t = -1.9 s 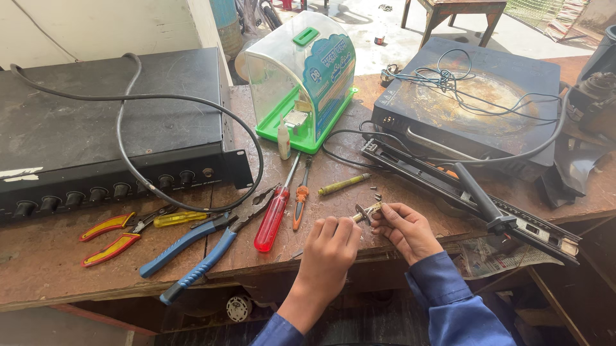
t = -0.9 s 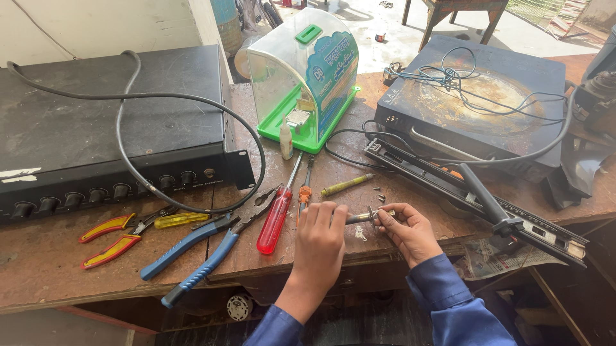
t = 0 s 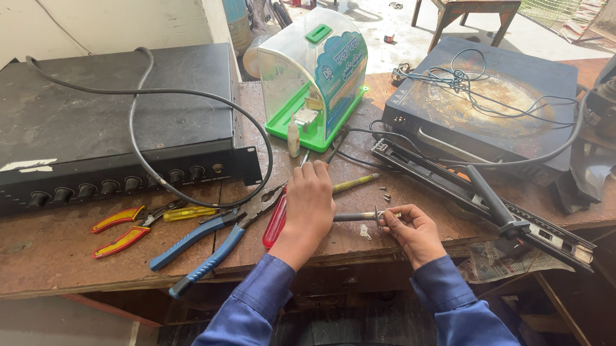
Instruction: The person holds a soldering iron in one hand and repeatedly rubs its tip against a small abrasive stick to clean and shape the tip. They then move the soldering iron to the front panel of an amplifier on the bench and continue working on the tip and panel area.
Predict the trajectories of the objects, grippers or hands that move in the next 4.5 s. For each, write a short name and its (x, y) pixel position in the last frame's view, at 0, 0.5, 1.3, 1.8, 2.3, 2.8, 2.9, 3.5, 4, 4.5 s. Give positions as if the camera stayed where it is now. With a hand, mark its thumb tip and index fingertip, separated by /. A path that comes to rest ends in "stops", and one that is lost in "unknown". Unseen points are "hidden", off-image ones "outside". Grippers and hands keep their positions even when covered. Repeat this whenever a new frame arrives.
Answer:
orange-handled brush: (328, 160) (335, 213) (364, 248) (368, 253) (369, 245) (354, 239) (368, 243) (355, 241) (332, 238) (328, 240)
left hand: (322, 188)/(319, 171) (328, 244)/(326, 218) (356, 294)/(357, 251) (356, 301)/(359, 258) (360, 282)/(359, 243) (351, 280)/(349, 240) (356, 283)/(356, 242) (336, 273)/(339, 235) (325, 275)/(326, 234) (314, 272)/(320, 237)
right hand: (390, 216)/(389, 212) (390, 211)/(389, 209) (397, 205)/(399, 210) (395, 206)/(395, 208) (389, 204)/(394, 210) (387, 203)/(392, 211) stops

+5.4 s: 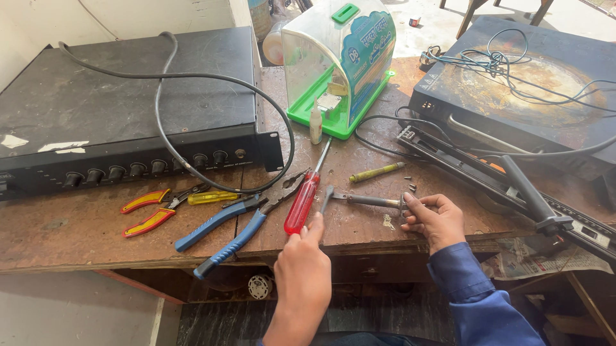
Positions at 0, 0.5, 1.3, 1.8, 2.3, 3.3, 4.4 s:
orange-handled brush: (320, 215) (323, 215) (336, 168) (346, 158) (357, 174) stops
yellow-green stick tool: (376, 172) (376, 172) (376, 172) (376, 172) (377, 173) (328, 168) (342, 179)
left hand: (314, 241)/(322, 219) (314, 241)/(321, 217) (324, 205)/(322, 169) (330, 174)/(334, 159) (354, 182)/(356, 175) (332, 169)/(331, 159) (348, 183)/(345, 167)
right hand: (409, 197)/(415, 202) (408, 198)/(416, 202) (407, 198)/(415, 203) (402, 195)/(406, 202) (386, 214)/(392, 193) (391, 212)/(397, 197) (393, 211)/(398, 199)

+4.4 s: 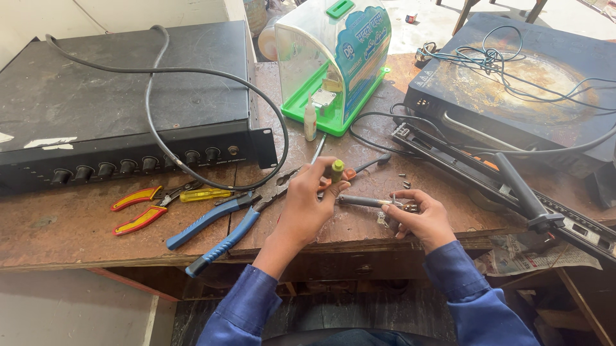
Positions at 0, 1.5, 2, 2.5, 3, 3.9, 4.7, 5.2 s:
yellow-green stick tool: (336, 176) (314, 201) (323, 221) (328, 221) (322, 226) (324, 222) (314, 212) (315, 212)
left hand: (343, 180)/(340, 164) (329, 197)/(320, 193) (333, 214)/(324, 209) (333, 215)/(326, 211) (333, 220)/(324, 217) (330, 216)/(320, 212) (327, 207)/(318, 206) (327, 208)/(320, 207)

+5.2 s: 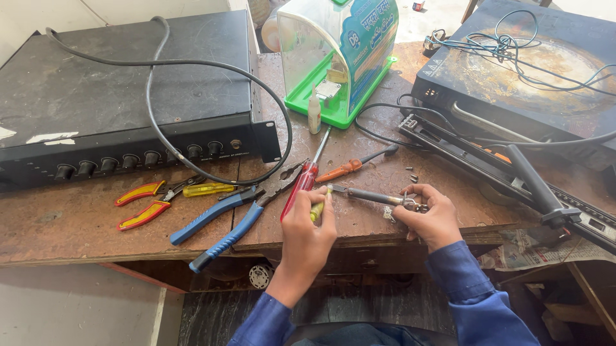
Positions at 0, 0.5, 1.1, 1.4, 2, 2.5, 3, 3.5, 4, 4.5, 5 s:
yellow-green stick tool: (320, 207) (319, 201) (322, 196) (316, 195) (315, 207) (330, 208) (331, 207) (328, 200) stops
left hand: (332, 202)/(324, 201) (333, 195)/(323, 195) (334, 186)/(322, 188) (332, 186)/(321, 190) (327, 198)/(318, 199) (340, 204)/(330, 201) (341, 205)/(332, 199) (339, 196)/(331, 190) stops
right hand: (396, 210)/(403, 192) (395, 209)/(401, 191) (394, 209)/(402, 191) (394, 210)/(401, 193) (393, 209)/(400, 195) (401, 189)/(400, 207) (404, 180)/(403, 214) (406, 180)/(399, 217) (403, 182)/(397, 220) stops

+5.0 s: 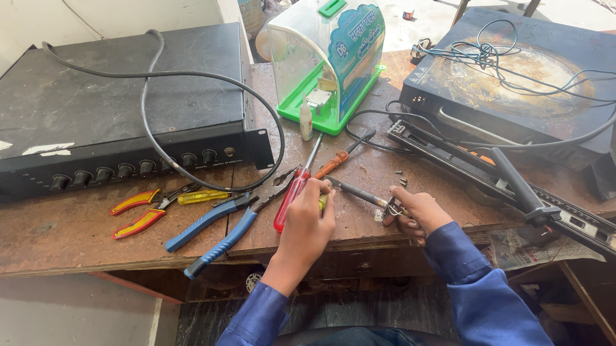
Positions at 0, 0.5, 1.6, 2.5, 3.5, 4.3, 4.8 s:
left hand: (333, 197)/(326, 191) (334, 203)/(329, 193) (337, 196)/(328, 191) (335, 202)/(326, 200) stops

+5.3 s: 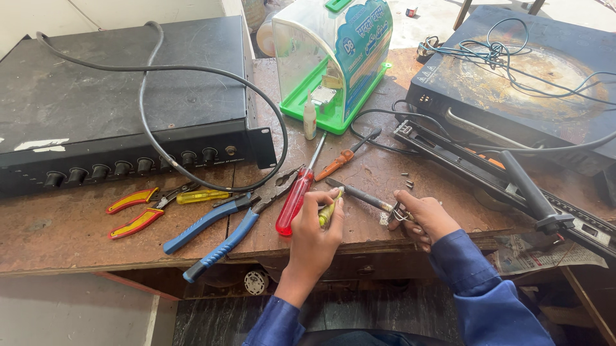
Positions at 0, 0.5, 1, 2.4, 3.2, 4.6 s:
right hand: (399, 192)/(393, 226) (399, 192)/(392, 227) (398, 192)/(391, 227) (382, 210)/(397, 212) (386, 215)/(399, 208) (387, 218)/(400, 209)

